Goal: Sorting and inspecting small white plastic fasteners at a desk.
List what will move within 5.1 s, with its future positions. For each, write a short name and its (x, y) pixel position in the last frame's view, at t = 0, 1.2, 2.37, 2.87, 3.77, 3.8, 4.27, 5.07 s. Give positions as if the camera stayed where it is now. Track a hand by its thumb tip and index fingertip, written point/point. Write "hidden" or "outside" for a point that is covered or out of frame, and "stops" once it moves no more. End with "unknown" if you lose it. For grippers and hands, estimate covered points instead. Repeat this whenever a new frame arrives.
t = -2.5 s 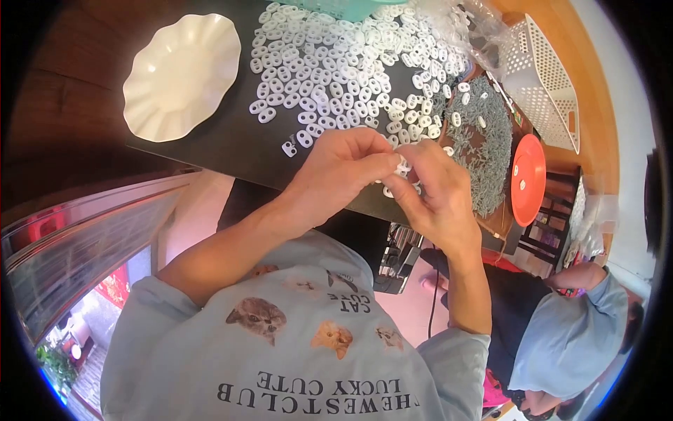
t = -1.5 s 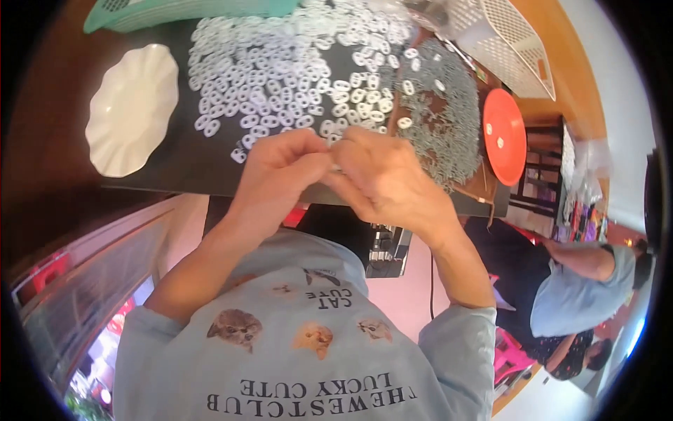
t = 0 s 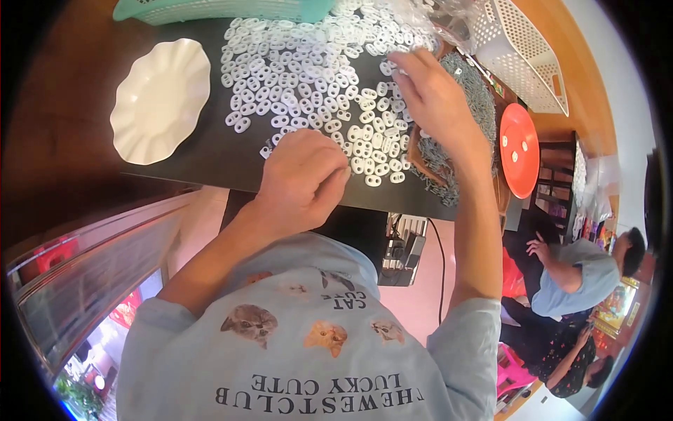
white oval plastic fastener: hidden hidden hidden hidden (359, 156) (360, 154) (362, 154) (365, 139)
right hand: (403, 76)/(398, 62) (381, 100)/(386, 93) (368, 98)/(370, 99) (376, 82)/(378, 81) (417, 140)/(419, 134) (436, 130)/(437, 125) (454, 112)/(457, 111) (388, 141)/(391, 134)

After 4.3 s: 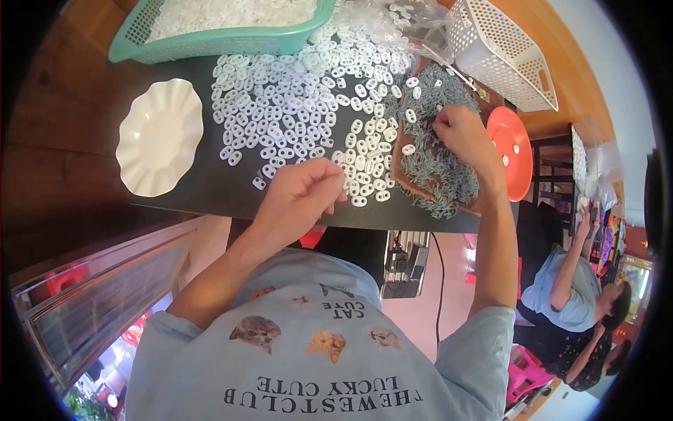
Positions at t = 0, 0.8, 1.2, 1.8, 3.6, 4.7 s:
white oval plastic fastener: (345, 177) (344, 164) (342, 167) (350, 173) (347, 172) (327, 171)
left hand: (339, 181)/(343, 191) (335, 160)/(348, 166) (336, 165)/(349, 165) (342, 177)/(350, 181) (341, 178)/(346, 190) (324, 175)/(329, 184)
right hand: (439, 124)/(442, 123) (366, 163)/(368, 156) (365, 164)/(368, 160) (358, 167)/(365, 170) (354, 165)/(358, 177) (360, 102)/(363, 91)

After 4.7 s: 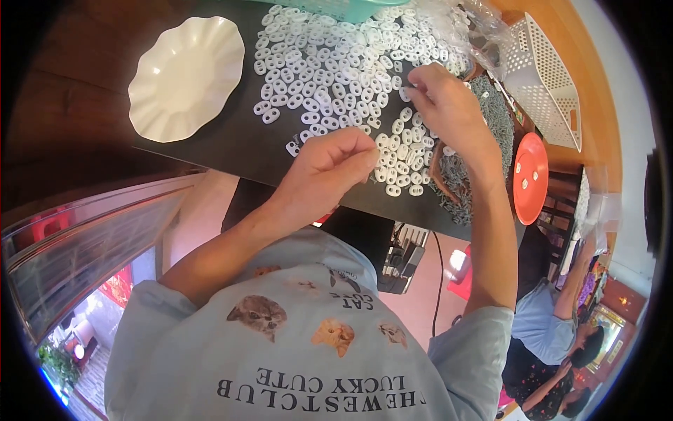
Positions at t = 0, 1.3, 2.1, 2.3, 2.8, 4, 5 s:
white oval plastic fastener: (377, 154) (402, 164) (398, 168) (397, 167) (401, 167) (402, 176) (404, 181)
white oval fastener cover: (405, 94) (417, 158) (414, 164) (413, 164) (407, 164) (405, 177) hidden
left hand: (374, 157)/(375, 167) (392, 162)/(398, 167) (393, 168)/(393, 177) (390, 166)/(391, 176) (395, 166)/(397, 174) (396, 164)/(391, 173) (391, 171)/(389, 187)
right hand: (414, 92)/(419, 82) (423, 147)/(417, 154) (421, 155)/(419, 165) (420, 155)/(420, 165) (416, 158)/(415, 167) (399, 188)/(407, 166) (387, 187)/(405, 175)

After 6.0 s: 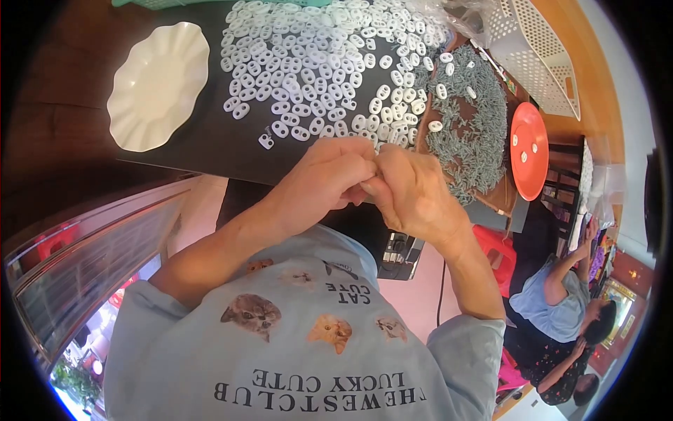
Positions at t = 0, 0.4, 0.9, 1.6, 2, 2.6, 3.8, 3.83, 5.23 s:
white oval plastic fastener: (376, 173) (389, 166) (402, 157) (531, 149) stops
white oval plastic fastener: hidden hidden hidden hidden hidden hidden (368, 132) (368, 132) (375, 164)
left hand: (371, 164)/(366, 184) (379, 159)/(371, 175) (386, 166)/(388, 168) (345, 158)/(343, 154) (346, 163)/(346, 155) (345, 162)/(347, 157) (362, 130)/(365, 136) (363, 130)/(366, 139) (366, 170)/(349, 171)
right hand: (360, 186)/(381, 170) (382, 179)/(389, 158) (422, 151)/(408, 157) (437, 99)/(436, 83) (380, 79)/(372, 61) (389, 52)/(385, 41) (372, 143)/(371, 154) (372, 146)/(373, 157) (465, 103)/(467, 99)

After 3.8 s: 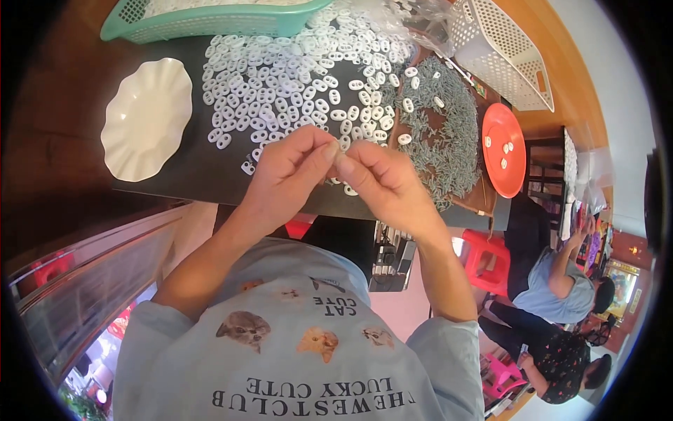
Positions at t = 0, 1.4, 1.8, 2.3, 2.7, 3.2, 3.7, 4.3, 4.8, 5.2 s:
white oval plastic fastener: (339, 152) (348, 180) (346, 175) (342, 172) (343, 165) (346, 148) (343, 152) (348, 149) stops
small gray plastic insert: hidden hidden hidden hidden (427, 117) (350, 155) (359, 141) (357, 147) stops
left hand: (333, 150)/(337, 158) (339, 186)/(324, 189) (342, 182)/(325, 183) (340, 178)/(326, 178) (336, 171)/(334, 171) (340, 146)/(347, 148) (334, 149)/(346, 149) (341, 148)/(343, 158) stops
right hand: (343, 164)/(346, 174) (433, 113)/(435, 110) (430, 113)/(432, 109) (429, 113)/(432, 110) (436, 120)/(436, 117) (368, 149)/(357, 134) (362, 145)/(360, 136) (364, 142)/(362, 147) stops

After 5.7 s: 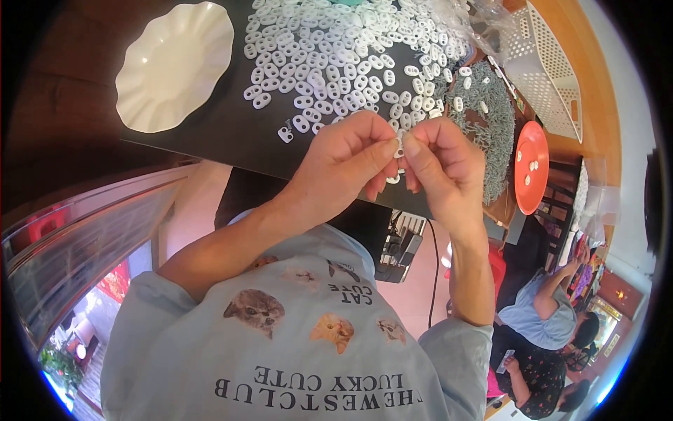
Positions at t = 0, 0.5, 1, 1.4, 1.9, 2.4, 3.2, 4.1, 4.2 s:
white oval plastic fastener: (400, 145) (378, 133) (373, 129) (374, 128) (384, 117) (395, 143) stops
white oval fastener cover: (389, 78) (390, 78) (391, 78) (388, 79) (407, 125) (427, 137) (414, 142) stops
left hand: (393, 143)/(394, 153) (371, 135)/(375, 139) (365, 129)/(370, 134) (365, 128)/(370, 131) (366, 108)/(381, 116) (384, 138)/(391, 145) (384, 142)/(390, 150) stops
right hand: (409, 143)/(408, 148) (397, 77)/(410, 81) (398, 79)/(409, 78) (392, 79)/(402, 79) (413, 121)/(408, 129) (433, 130)/(428, 135) (421, 133)/(419, 138) stops

